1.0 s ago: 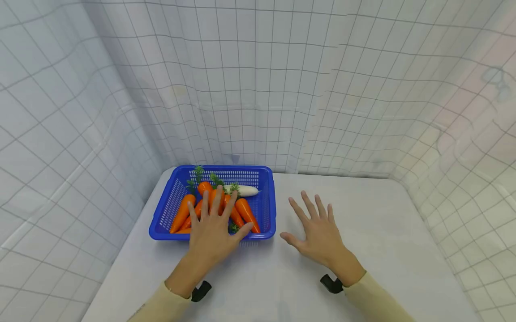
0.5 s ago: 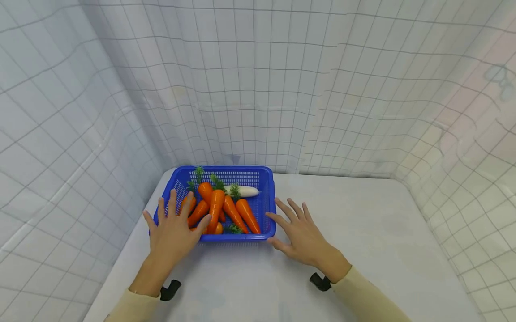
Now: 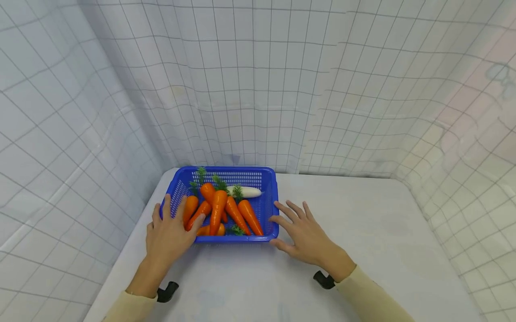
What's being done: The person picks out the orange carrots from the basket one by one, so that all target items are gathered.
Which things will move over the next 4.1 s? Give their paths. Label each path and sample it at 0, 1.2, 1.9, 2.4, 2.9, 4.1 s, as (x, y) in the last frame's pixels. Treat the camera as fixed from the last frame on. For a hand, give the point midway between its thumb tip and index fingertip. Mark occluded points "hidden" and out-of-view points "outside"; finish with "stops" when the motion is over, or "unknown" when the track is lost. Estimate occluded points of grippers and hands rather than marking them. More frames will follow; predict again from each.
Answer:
blue plastic basket: (221, 205) (254, 213) stops
orange toy carrot: (250, 216) (250, 216) (250, 216) (281, 226) (280, 227) (279, 217)
left hand: (187, 205) (215, 216) (211, 206) stops
right hand: (262, 230) (295, 238) (274, 211) (262, 213) (259, 216) (262, 206)

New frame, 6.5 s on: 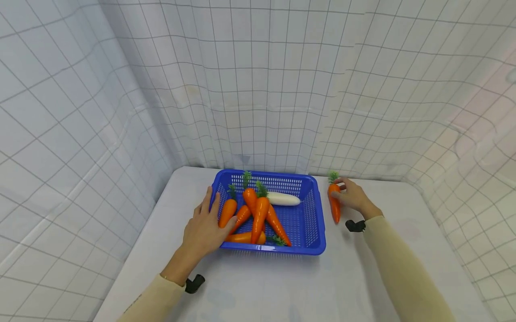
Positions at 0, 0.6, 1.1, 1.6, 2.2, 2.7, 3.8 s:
right hand: (325, 188) (324, 188) (326, 183) (315, 174) (293, 175) (271, 188) (247, 208)

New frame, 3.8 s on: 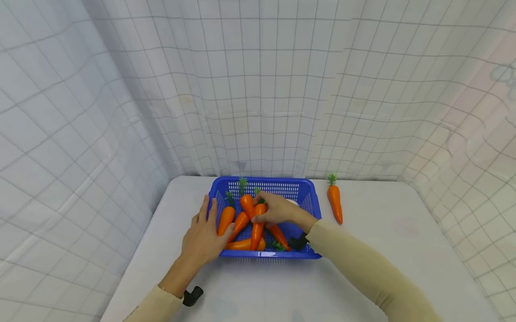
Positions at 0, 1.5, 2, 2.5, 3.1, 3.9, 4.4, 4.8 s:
orange toy carrot: (258, 224) (280, 212) (296, 211) (318, 204) (339, 193) (353, 202) stops
right hand: (245, 213) (263, 195) (279, 193) (301, 188) (322, 176) (341, 185) (339, 191) (341, 192)

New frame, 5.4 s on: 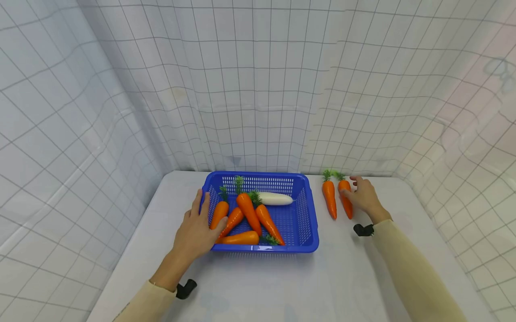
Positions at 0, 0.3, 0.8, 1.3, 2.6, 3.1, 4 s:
right hand: (338, 184) (334, 179) (311, 176) (272, 188) (232, 201) (233, 202) (238, 197)

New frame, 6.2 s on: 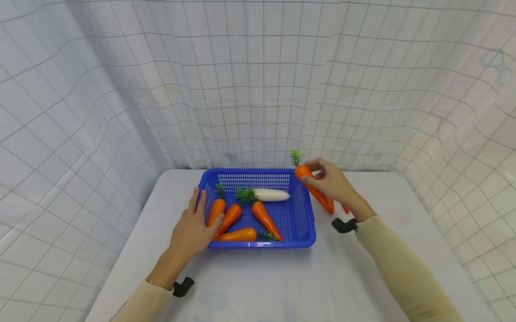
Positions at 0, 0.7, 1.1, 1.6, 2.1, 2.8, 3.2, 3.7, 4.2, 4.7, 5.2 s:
orange toy carrot: (313, 187) (337, 186) (349, 190) stops
right hand: (295, 173) (327, 171) (339, 175) (347, 177) (348, 182) (349, 182) (350, 182) (349, 176) (342, 174) (326, 175) (306, 177)

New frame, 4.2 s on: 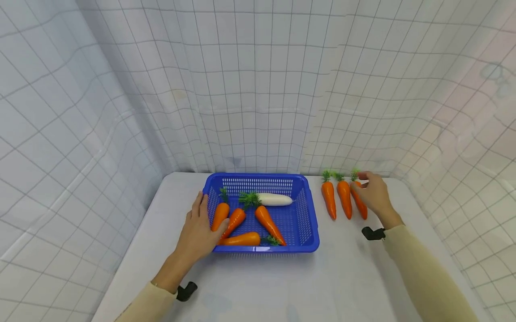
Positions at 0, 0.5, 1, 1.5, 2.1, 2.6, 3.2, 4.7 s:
orange toy carrot: (268, 224) (268, 224) (268, 224) (268, 224) (268, 224) (268, 224) (269, 225) (275, 212)
right hand: (345, 179) (329, 180) (309, 182) (286, 191) (263, 203) (254, 211) (250, 217) (258, 204)

